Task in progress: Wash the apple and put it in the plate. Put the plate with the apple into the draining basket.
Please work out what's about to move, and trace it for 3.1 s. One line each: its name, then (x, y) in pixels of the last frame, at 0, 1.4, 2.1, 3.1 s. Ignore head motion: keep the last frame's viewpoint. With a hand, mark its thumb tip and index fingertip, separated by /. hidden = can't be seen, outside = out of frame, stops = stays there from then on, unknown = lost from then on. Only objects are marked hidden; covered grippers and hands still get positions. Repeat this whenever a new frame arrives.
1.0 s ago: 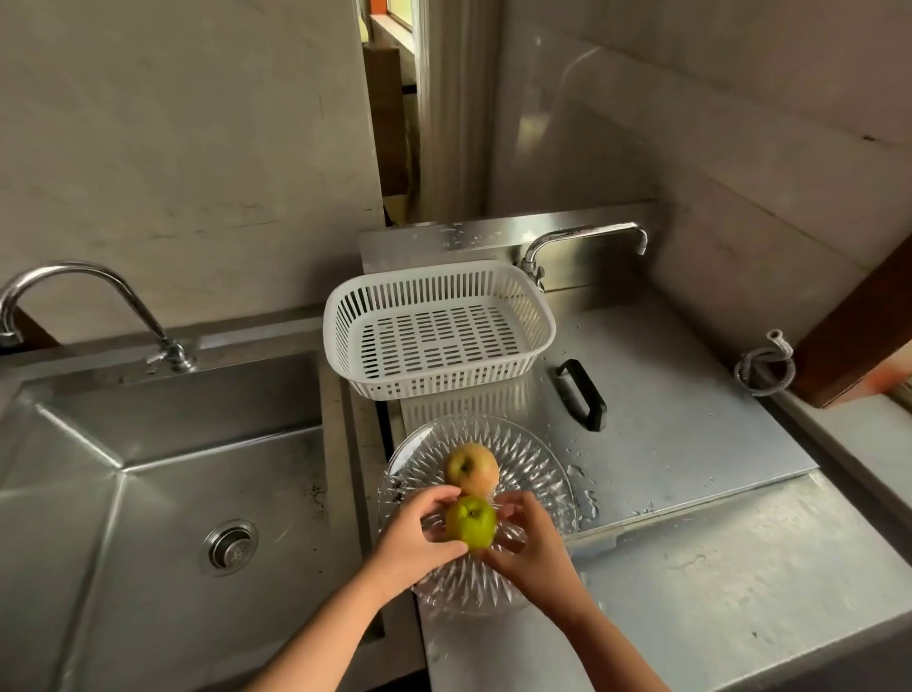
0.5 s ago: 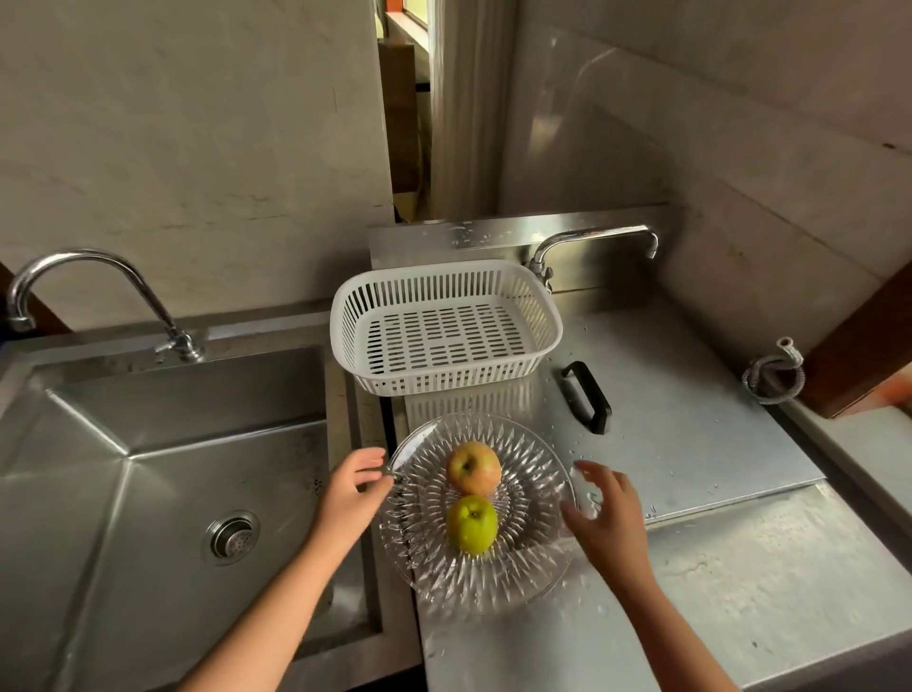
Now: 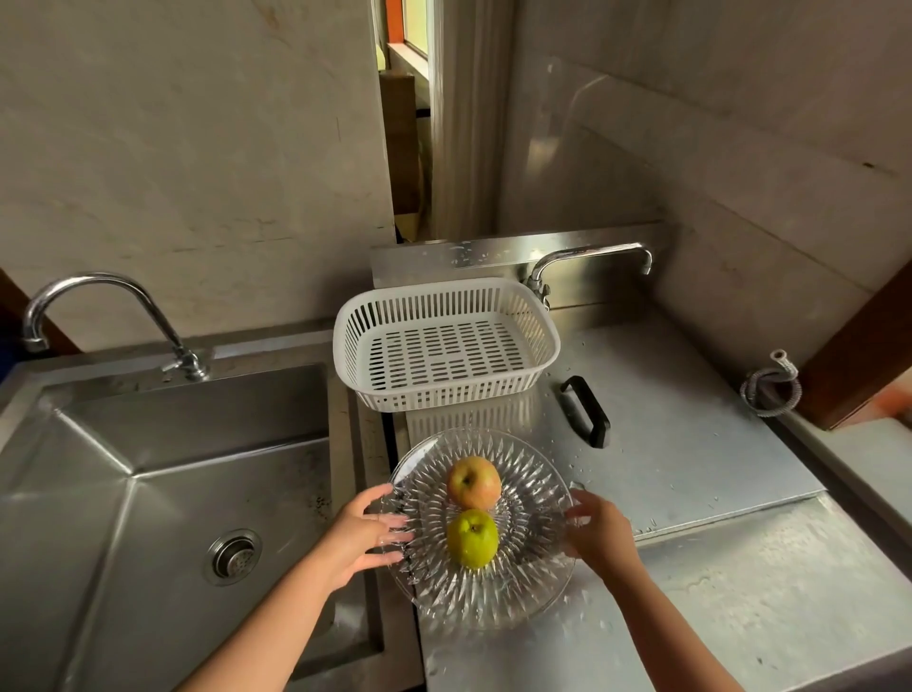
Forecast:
green apple: (473, 538) (440, 323) (442, 336) (441, 336)
clear glass plate: (479, 528) (448, 322) (451, 335) (448, 334)
red-yellow apple: (475, 482) (440, 285) (441, 307) (440, 307)
left hand: (393, 536)/(394, 491) (363, 335)/(368, 303) (379, 346)/(380, 322) (382, 344)/(370, 329)
right hand: (565, 532)/(565, 493) (540, 328)/(530, 302) (519, 343)/(512, 324) (515, 340)/(513, 323)

